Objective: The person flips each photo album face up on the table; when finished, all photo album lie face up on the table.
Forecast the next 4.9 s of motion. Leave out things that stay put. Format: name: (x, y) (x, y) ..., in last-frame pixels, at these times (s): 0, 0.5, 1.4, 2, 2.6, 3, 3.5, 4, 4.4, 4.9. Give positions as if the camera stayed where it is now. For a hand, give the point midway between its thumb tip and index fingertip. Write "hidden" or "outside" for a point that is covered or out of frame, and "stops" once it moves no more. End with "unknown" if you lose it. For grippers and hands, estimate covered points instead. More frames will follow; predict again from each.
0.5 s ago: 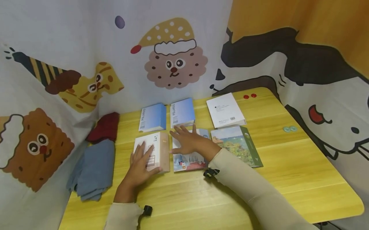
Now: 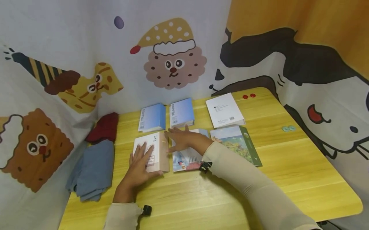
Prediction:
left hand: (158, 159) (158, 159) (156, 157) (154, 156) (149, 156) (143, 157) (141, 156) (142, 158) (145, 156) (181, 156)
right hand: (165, 142) (164, 144) (164, 141) (163, 140) (159, 146) (158, 154) (158, 158) (158, 159) (161, 156) (190, 137)

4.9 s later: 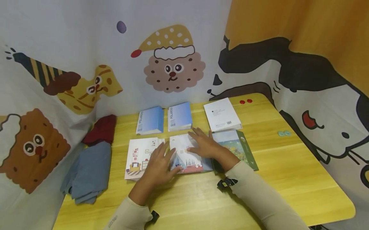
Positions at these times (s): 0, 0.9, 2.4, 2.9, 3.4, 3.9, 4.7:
left hand: (179, 159) (198, 161) (189, 151) (181, 151) (183, 158) (186, 157) (217, 155)
right hand: (188, 140) (199, 139) (195, 137) (194, 143) (193, 149) (192, 149) (225, 134)

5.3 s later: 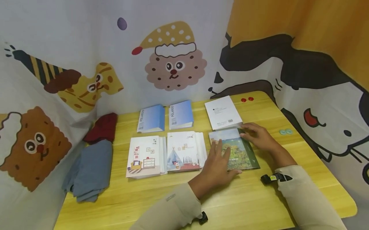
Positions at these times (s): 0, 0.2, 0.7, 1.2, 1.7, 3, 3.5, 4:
green landscape photo album: (234, 149) (234, 149) (234, 149) (234, 150) (242, 147) (237, 143) (237, 146) (235, 150)
right hand: (242, 131) (242, 132) (243, 132) (243, 132) (250, 126) (243, 131) (240, 136) (239, 139)

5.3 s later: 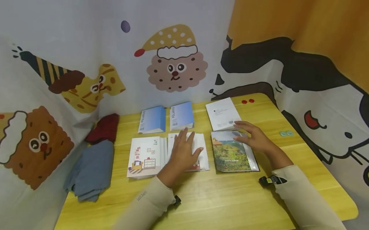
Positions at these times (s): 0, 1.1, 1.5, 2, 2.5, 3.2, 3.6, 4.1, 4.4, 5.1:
left hand: (198, 139) (154, 123) (155, 123) (154, 123) (154, 122) (155, 117) (153, 119) (149, 118) (145, 119) (145, 122)
right hand: (235, 132) (177, 125) (167, 129) (162, 133) (162, 132) (164, 125) (161, 130) (163, 131) (169, 126) (177, 121)

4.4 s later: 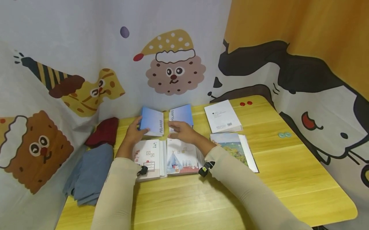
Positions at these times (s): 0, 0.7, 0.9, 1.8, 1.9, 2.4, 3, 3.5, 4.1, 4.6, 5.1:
left hand: (145, 122) (144, 124) (144, 123) (174, 122) (177, 122) (181, 126) (182, 122) (183, 113) (178, 115) (174, 118) (175, 122)
right hand: (168, 129) (176, 123) (179, 120) (188, 118) (188, 118) (187, 122) (189, 116) (186, 114) (189, 121) stops

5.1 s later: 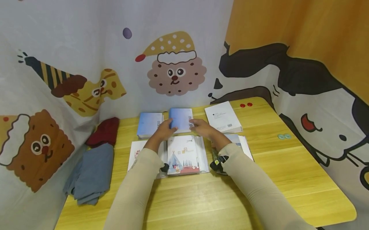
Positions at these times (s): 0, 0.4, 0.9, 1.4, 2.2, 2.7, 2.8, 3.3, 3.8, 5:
right hand: (191, 124) (192, 121) (199, 116) (217, 110) (233, 116) (238, 114) (239, 114) (238, 113) (240, 113) (241, 104)

